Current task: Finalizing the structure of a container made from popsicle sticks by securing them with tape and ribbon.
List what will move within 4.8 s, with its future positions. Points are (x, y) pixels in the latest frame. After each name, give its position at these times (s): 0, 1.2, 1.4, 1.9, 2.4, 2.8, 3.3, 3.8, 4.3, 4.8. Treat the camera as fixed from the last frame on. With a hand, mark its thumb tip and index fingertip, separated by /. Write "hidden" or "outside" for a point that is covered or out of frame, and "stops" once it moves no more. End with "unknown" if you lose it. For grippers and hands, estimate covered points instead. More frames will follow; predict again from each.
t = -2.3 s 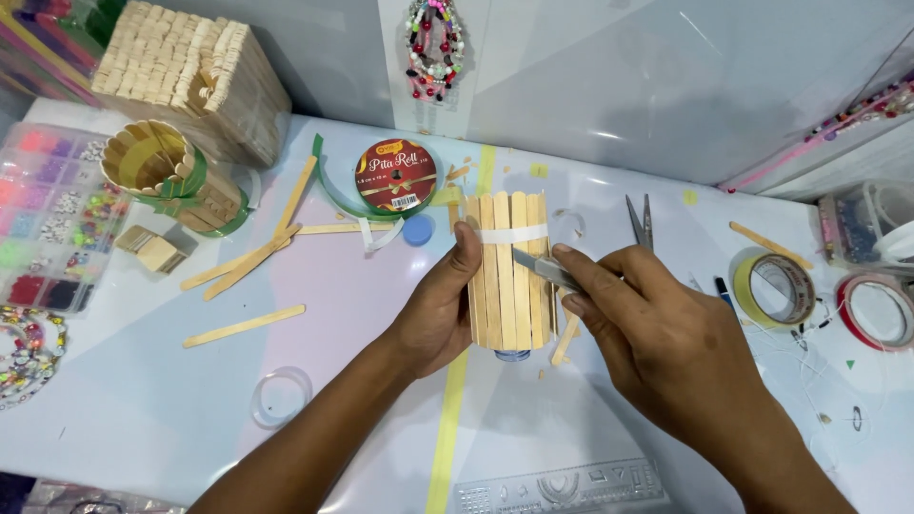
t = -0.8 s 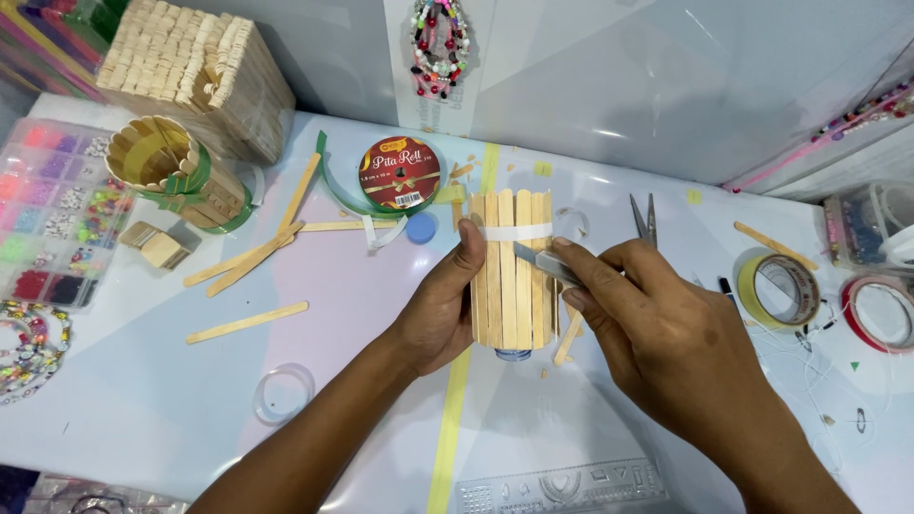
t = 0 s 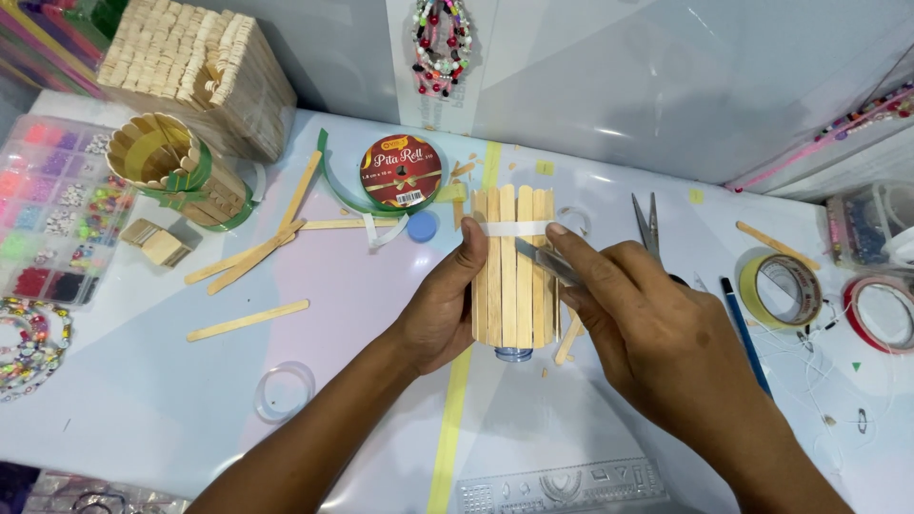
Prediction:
left hand: (473, 218)/(545, 211) (477, 221)/(545, 219) (478, 220)/(551, 216) (476, 221)/(544, 212) (476, 220)/(547, 215) (477, 220)/(544, 212) (524, 264)/(541, 222) (531, 273)/(541, 223) stops
right hand: (572, 291)/(559, 228) (582, 298)/(543, 232) (582, 301)/(542, 230) (581, 301)/(541, 234) (579, 303)/(541, 235) (581, 300)/(541, 231) (580, 298)/(538, 233) (586, 298)/(548, 225) (577, 297)/(538, 236) (576, 292)/(536, 235)

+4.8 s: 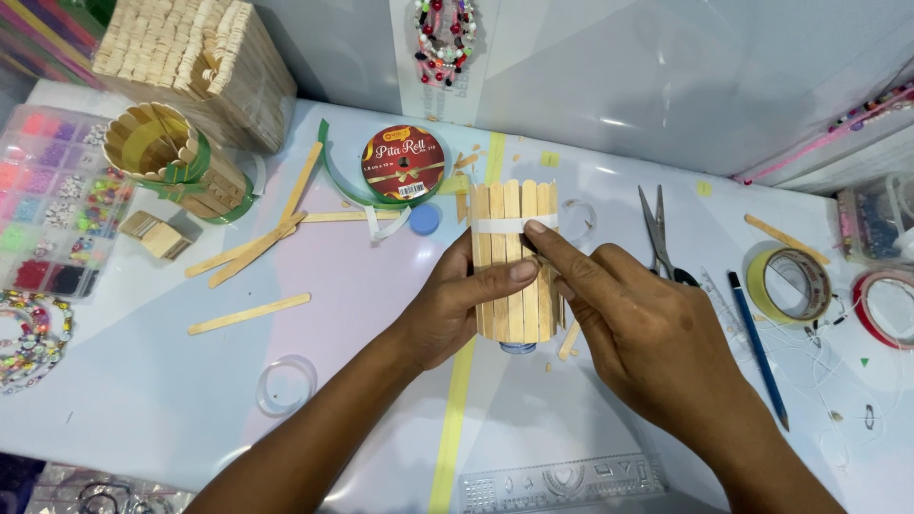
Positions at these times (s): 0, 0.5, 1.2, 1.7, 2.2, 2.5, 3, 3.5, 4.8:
yellow utility knife: hidden hidden hidden hidden (581, 251) (634, 260) (623, 260) (633, 242) (627, 316)
white tape backing strip: (511, 226) (508, 222) (509, 224) (507, 224) (505, 223) (516, 233) (531, 247) (577, 239) (580, 247)
left hand: (529, 267)/(543, 218) (529, 265)/(541, 219) (529, 268)/(541, 222) (530, 269)/(542, 219) (526, 269)/(538, 215) (541, 277)/(551, 227) (553, 291)/(550, 234) (538, 315)/(549, 249) (501, 302)/(551, 219)
right hand: (580, 287)/(539, 228) (576, 286)/(545, 222) (576, 290)/(542, 225) (578, 287)/(540, 222) (591, 267)/(564, 208) (579, 267)/(588, 232) (564, 250)/(572, 259) (587, 242)/(582, 245) (558, 303)/(565, 271)

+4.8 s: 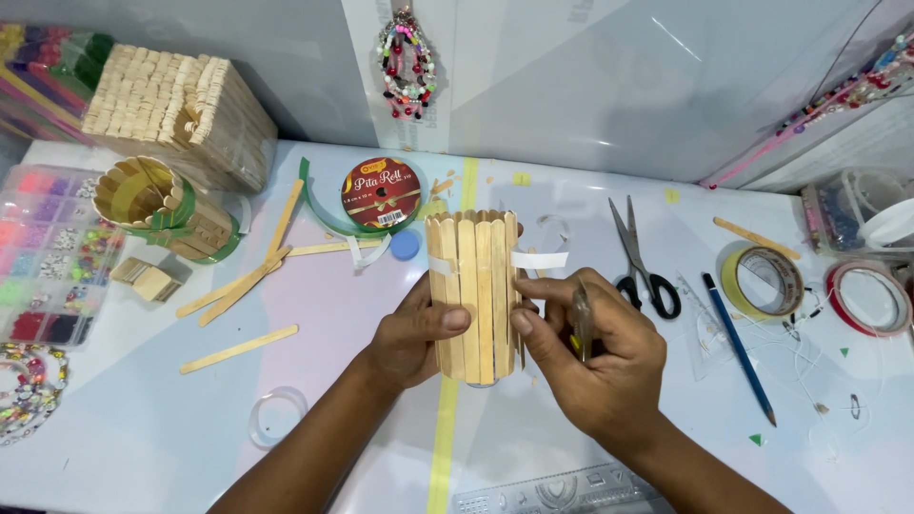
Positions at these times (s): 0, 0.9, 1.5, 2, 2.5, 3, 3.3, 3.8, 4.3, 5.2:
popsicle stick container on a plastic bottle: (473, 296) (469, 311) (469, 314) (474, 316) (476, 318) (485, 308) (485, 311) (484, 308) (485, 302) (500, 316)
yellow utility knife: (581, 321) (570, 386) stops
white tape backing strip: (538, 260) (537, 303) (535, 315) (540, 314) (542, 313) (536, 306) (536, 301) (535, 299) (515, 296) (533, 319)
left hand: (466, 317)/(514, 236) (440, 327)/(518, 288) (445, 324)/(520, 287) (449, 320)/(525, 286) (462, 326)/(530, 292) (486, 308)/(525, 268) (487, 312)/(523, 269) (486, 309)/(526, 259) (474, 305)/(525, 268) (509, 364)/(538, 303)
right hand: (520, 314)/(524, 283) (576, 318)/(570, 311) (524, 265)/(512, 270) (520, 298)/(508, 295) (530, 270)/(522, 276) (523, 259)/(522, 268) (520, 252)/(520, 269) (517, 266)/(518, 269) (539, 301)/(539, 178) (516, 349)/(497, 223)

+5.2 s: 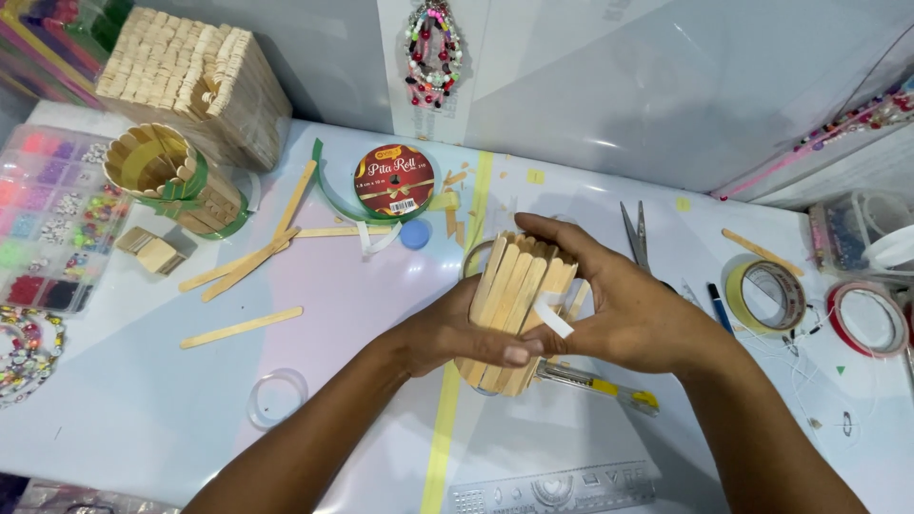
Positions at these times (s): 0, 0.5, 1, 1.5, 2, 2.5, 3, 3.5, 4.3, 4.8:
popsicle stick container on a plastic bottle: (517, 310) (522, 309) (517, 283) (493, 255) (482, 248) (478, 245) (475, 244) (472, 256) (476, 248) (481, 251)
white tape backing strip: (551, 316) (553, 346) (563, 324) (543, 281) (531, 271) (529, 273) (528, 261) (528, 253) (461, 266) (468, 267)
left hand: (526, 358)/(555, 300) (531, 378)/(551, 318) (544, 344)/(542, 241) (526, 304)/(502, 235) (521, 289)/(475, 209) (523, 286)/(482, 226) (521, 283)/(469, 197) (522, 284)/(509, 247) (514, 287)/(458, 191) (520, 290)/(482, 197)
right hand: (531, 344)/(518, 217) (551, 335)/(516, 228) (551, 315)/(542, 196) (588, 248)/(588, 220) (544, 291)/(551, 271) (537, 302)/(538, 291) (549, 263)/(558, 250) (552, 268)/(571, 257) (476, 287)/(471, 253) (500, 270)/(486, 272)

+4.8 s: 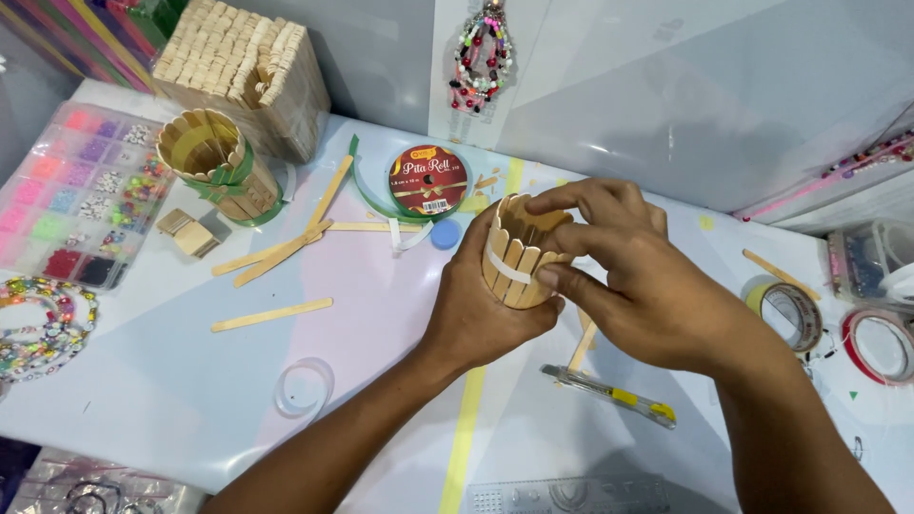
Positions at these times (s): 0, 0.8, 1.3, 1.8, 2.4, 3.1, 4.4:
popsicle stick container on a plastic bottle: (523, 253) (526, 259) (517, 254) (523, 246) (550, 300) (525, 249) (522, 267)
white tape backing strip: (507, 268) (510, 267) (503, 259) (500, 269) (599, 257) (541, 333) (653, 278)
left hand: (559, 293)/(524, 201) (559, 308)/(516, 203) (558, 304)/(505, 200) (567, 305)/(534, 217) (556, 374)/(570, 263) (555, 302)/(531, 255) (557, 310)/(562, 256)
right hand: (543, 273)/(528, 273) (545, 289)/(542, 292) (535, 276)/(523, 260) (630, 233)/(625, 222) (629, 245)/(624, 238) (629, 391)/(604, 398) (568, 353)/(586, 254)

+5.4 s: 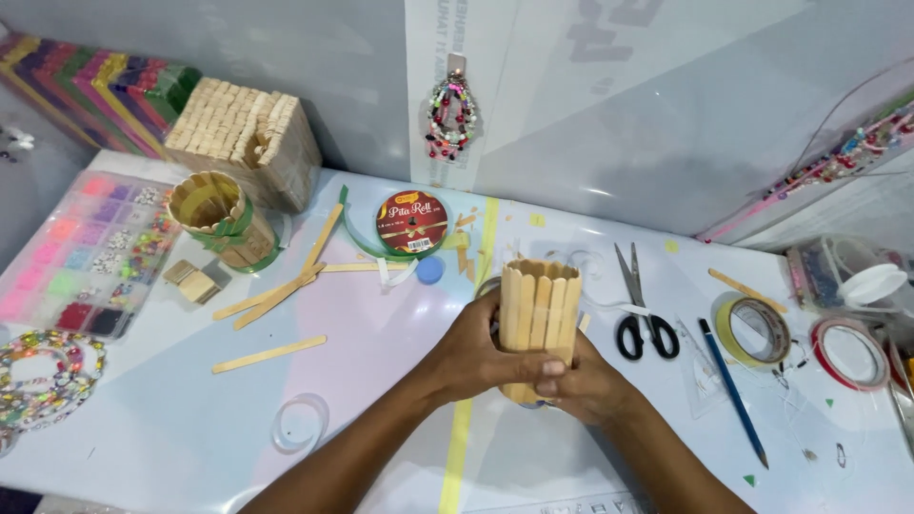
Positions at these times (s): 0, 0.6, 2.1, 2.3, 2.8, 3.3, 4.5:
popsicle stick container on a plastic bottle: (538, 326) (547, 313) (520, 354) (533, 341) (505, 366) (515, 370) (515, 370)
green ribbon roll with red label: (411, 223) (411, 223) (401, 176) (398, 171) (385, 149) (398, 144) (534, 182)
left hand: (558, 373)/(545, 308) (511, 330)/(485, 233) (440, 202)/(376, 133) (442, 194)/(370, 126) (434, 169)/(352, 104) (446, 166)/(368, 95) (487, 263)/(491, 185)
right hand: (514, 373)/(519, 301) (531, 362)/(520, 313) (494, 407)/(509, 327) (509, 396)/(533, 313) (548, 398)/(522, 337) (529, 411)/(503, 285) (558, 171)/(555, 150)

